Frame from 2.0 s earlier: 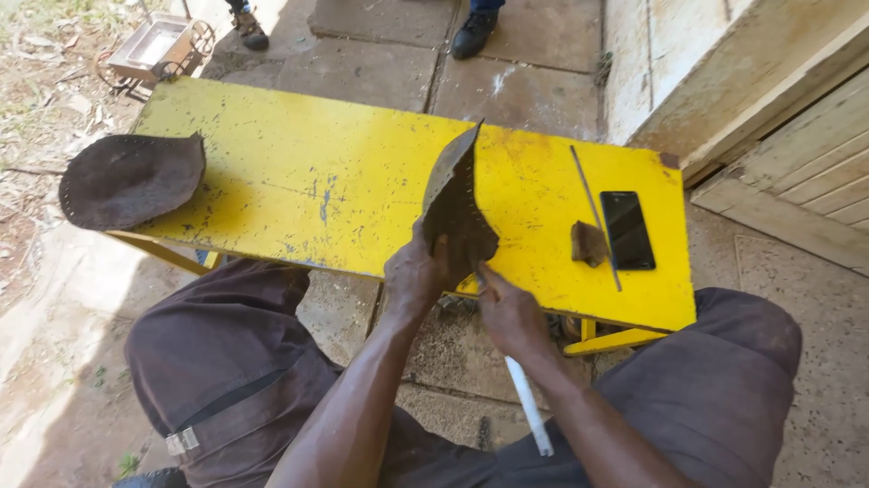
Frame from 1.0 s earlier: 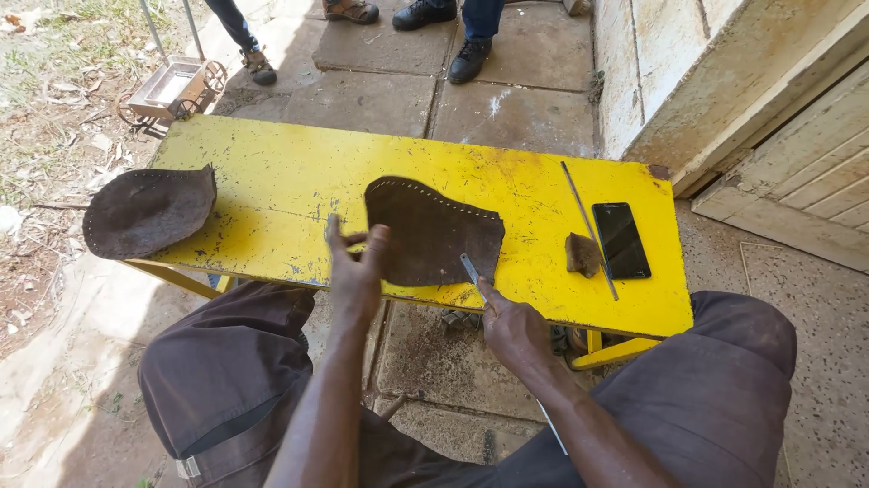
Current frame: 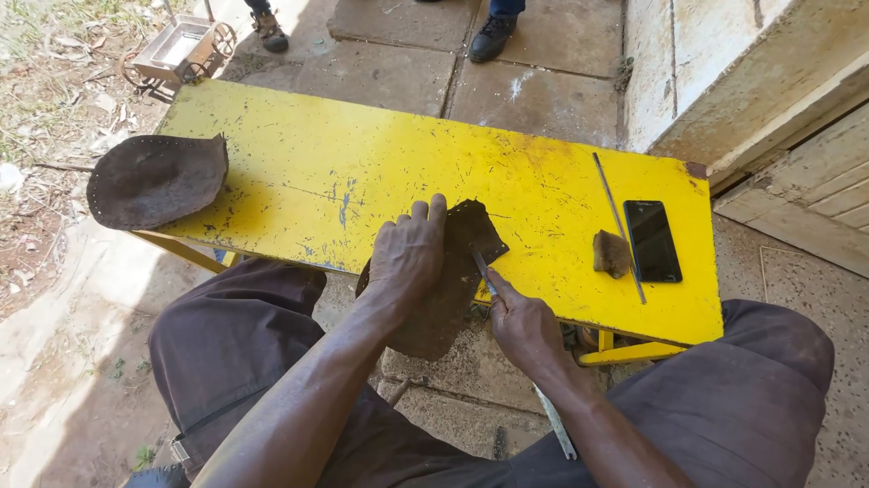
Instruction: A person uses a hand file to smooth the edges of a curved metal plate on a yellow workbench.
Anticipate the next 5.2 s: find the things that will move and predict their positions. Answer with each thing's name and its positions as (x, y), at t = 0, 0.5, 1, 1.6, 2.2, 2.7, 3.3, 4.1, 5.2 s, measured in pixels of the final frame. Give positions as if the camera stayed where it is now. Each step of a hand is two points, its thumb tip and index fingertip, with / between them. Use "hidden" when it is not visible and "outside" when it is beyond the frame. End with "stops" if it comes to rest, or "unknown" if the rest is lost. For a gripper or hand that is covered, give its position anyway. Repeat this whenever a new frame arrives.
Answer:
curved dark metal plate with perforated edges: (445, 282) (451, 283) (454, 278) (462, 274) (449, 237) stops
long flat metal file blade: (527, 355) (533, 365) (517, 386) (531, 361) (519, 355) (526, 350) (526, 351) (523, 337) (529, 347)
left hand: (430, 235)/(437, 207) (431, 242)/(450, 236) (458, 230)/(462, 213) (456, 224)/(481, 212) (471, 293)/(467, 285) (470, 309)/(471, 296) stops
right hand: (501, 303)/(491, 270) (503, 312)/(488, 282) (493, 351)/(477, 312) (502, 310)/(492, 278) (501, 305)/(490, 269) (504, 298)/(492, 263) (501, 309)/(485, 275) (505, 299)/(481, 276) (509, 311)/(493, 279)

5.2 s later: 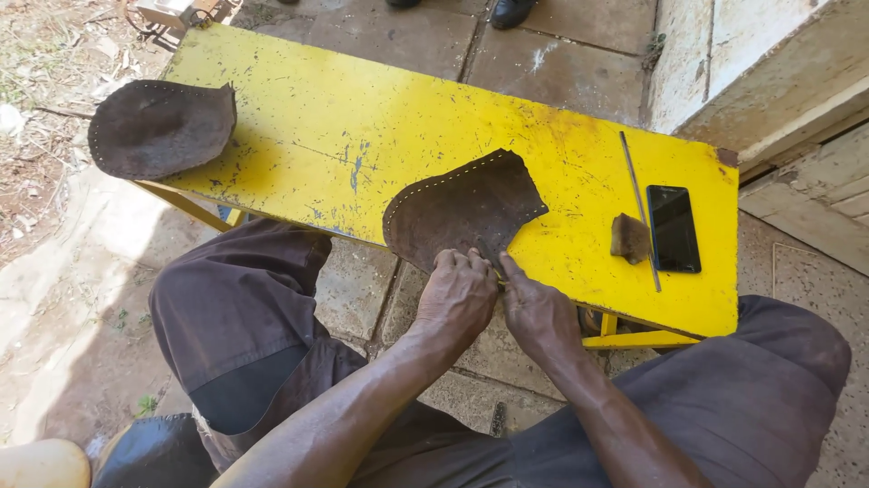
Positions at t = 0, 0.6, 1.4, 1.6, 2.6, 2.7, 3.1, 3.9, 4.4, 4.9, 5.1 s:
curved dark metal plate with perforated edges: (462, 213) (460, 214) (462, 211) (460, 209) (466, 209) (474, 209) (475, 208) (483, 210) stops
long flat metal file blade: (535, 328) (534, 333) (533, 324) (526, 321) (496, 223) (497, 224) (535, 331) (546, 319) (539, 293) (557, 293) (549, 305)
left hand: (474, 285)/(474, 269) (475, 284)/(475, 275) (473, 281)/(471, 269) (470, 280)/(471, 267) (442, 255)/(440, 259) (446, 258)/(439, 257) (446, 258)/(448, 258) (442, 261)/(441, 263) (452, 252)/(457, 273) (451, 251)/(453, 256) (451, 249)/(455, 261)
right hand: (518, 291)/(503, 257) (512, 300)/(502, 264) (518, 284)/(496, 251) (511, 284)/(492, 249) (517, 264)/(505, 234) (519, 262)/(507, 236) (512, 267)/(507, 242) (530, 256)/(523, 226) (527, 250)/(530, 214) (545, 250)/(538, 220) (534, 257)/(525, 239)

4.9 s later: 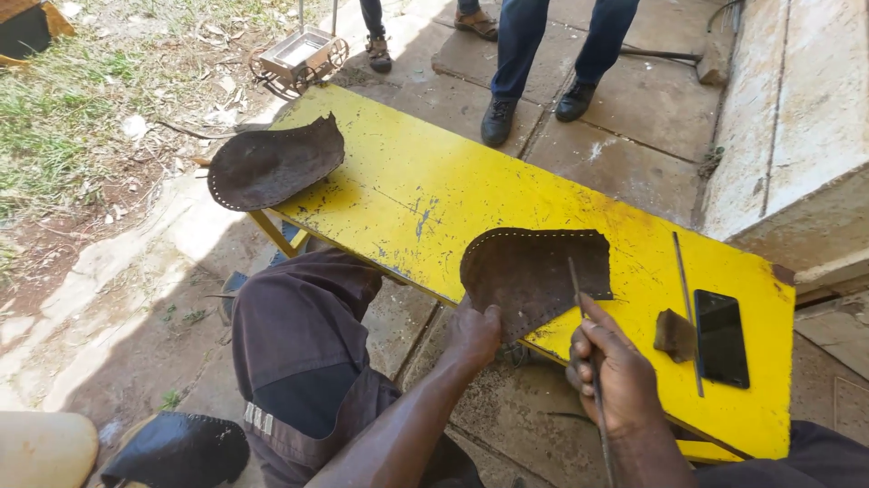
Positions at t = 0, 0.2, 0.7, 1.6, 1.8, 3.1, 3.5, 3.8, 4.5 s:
long flat metal file blade: (593, 373) (583, 385) (575, 384) (564, 417) (555, 414) (561, 422) (560, 409) (549, 421) (542, 429)
right hand: (588, 328)/(583, 298) (574, 333)/(566, 314) (560, 332)/(552, 302) (551, 350)/(548, 315) (544, 361)/(541, 327) (540, 352)/(538, 317) (550, 347)/(544, 316) (538, 357)/(538, 321) (534, 354)/(536, 326)

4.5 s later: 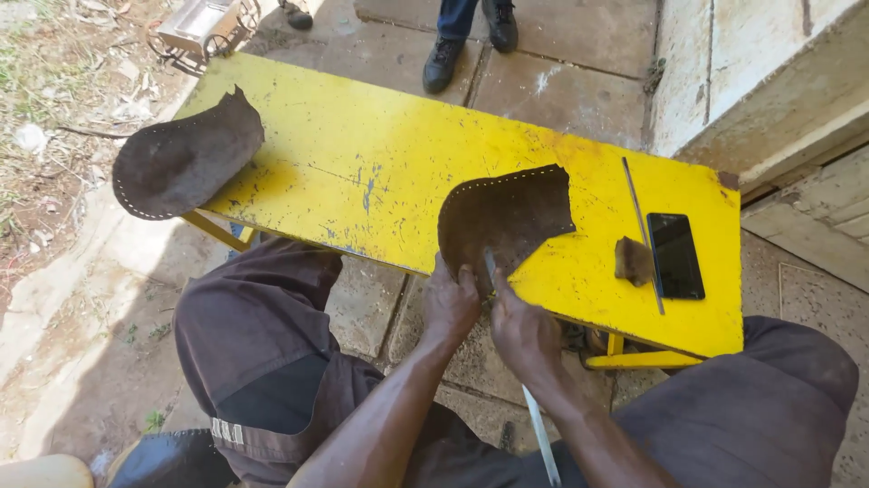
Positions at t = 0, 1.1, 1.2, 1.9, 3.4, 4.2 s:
long flat metal file blade: (523, 371) (529, 368) (528, 344) (534, 349) (524, 377) (545, 348)
right hand: (504, 303)/(502, 274) (511, 300)/(506, 274) (514, 283)/(512, 257) (514, 287)/(509, 255) (494, 312)/(485, 288) (525, 290)/(519, 261)

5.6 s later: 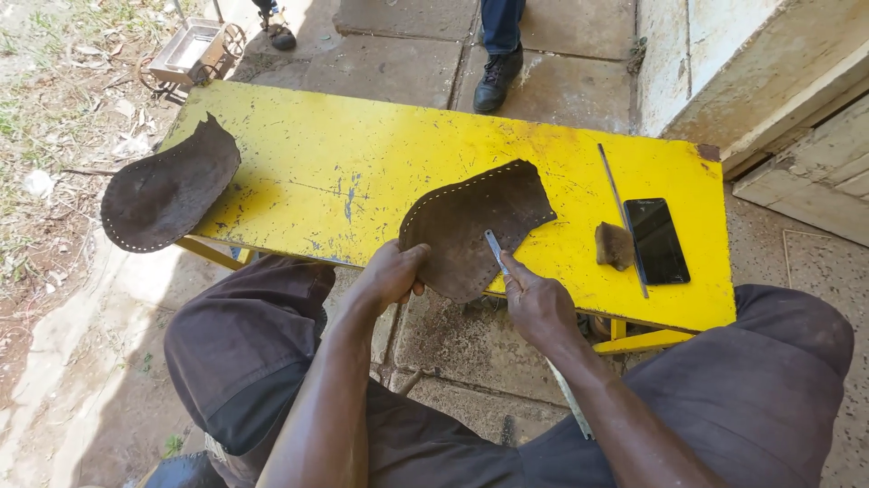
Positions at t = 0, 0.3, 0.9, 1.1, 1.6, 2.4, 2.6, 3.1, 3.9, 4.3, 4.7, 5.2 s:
curved dark metal plate with perforated edges: (475, 228) (470, 205) (489, 221) (490, 220) (485, 212) stops
long flat metal file blade: (539, 335) (533, 329) (544, 334) (547, 358) (538, 348) (539, 366) (521, 374) (538, 347) (540, 366) (544, 341) (543, 336) (540, 355)
left hand: (426, 251)/(430, 265) (437, 249)/(438, 257) (451, 267)/(451, 253) (447, 265)/(449, 252) (452, 263)/(450, 249) (444, 262)/(448, 248) (451, 264)/(449, 255) (452, 261)/(448, 250) (445, 253)/(449, 244) stops
right hand: (514, 281)/(504, 254) (512, 280)/(500, 252) (520, 294)/(508, 268) (518, 317)/(503, 298) (508, 286)/(502, 256) (502, 311)/(490, 289) (491, 328)/(483, 306) (506, 292)/(494, 264) (508, 320)/(496, 296) (512, 289)/(504, 270) (512, 281)/(499, 254) (507, 303)/(499, 280)

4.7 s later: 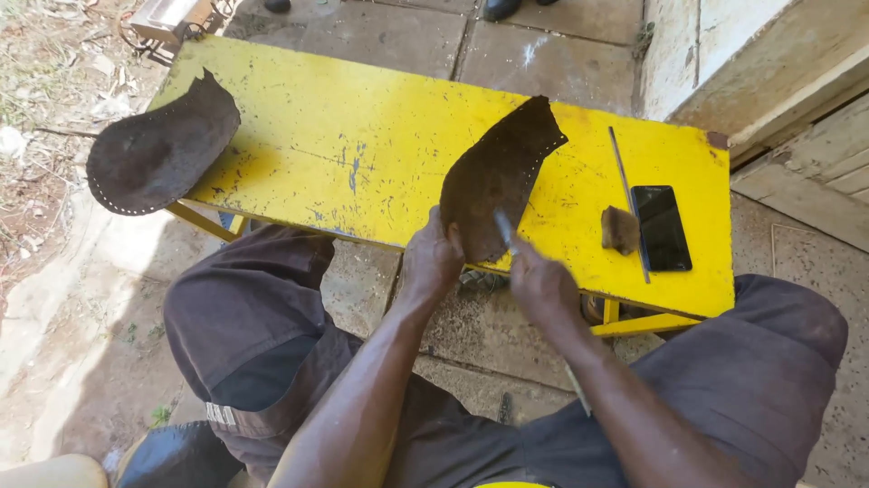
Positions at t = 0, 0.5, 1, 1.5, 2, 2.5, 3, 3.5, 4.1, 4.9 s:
curved dark metal plate with perforated edges: (496, 182) (497, 183) (498, 182) (498, 180) (494, 187) (474, 204) (488, 187) (470, 172) (496, 172) (471, 219)
long flat metal file blade: (546, 313) (542, 332) (520, 346) (545, 317) (539, 325) (543, 325) (533, 341) (567, 303) (579, 315) (575, 305)
left hand: (458, 228)/(458, 221) (455, 229)/(458, 219) (457, 229)/(451, 219) (455, 225)/(460, 217) (465, 219)/(454, 228) (439, 209)/(439, 211) (446, 205)/(450, 194) (424, 199)/(422, 175) (416, 199)/(421, 174) (424, 231)/(419, 242)
right hand: (518, 258)/(505, 230) (512, 280)/(503, 257) (494, 295)/(482, 281) (523, 267)/(516, 245) (517, 276)/(509, 252) (517, 286)/(499, 251) (505, 296)/(492, 276) (548, 264)/(534, 233) (572, 260)/(566, 233) (572, 257)/(571, 239)

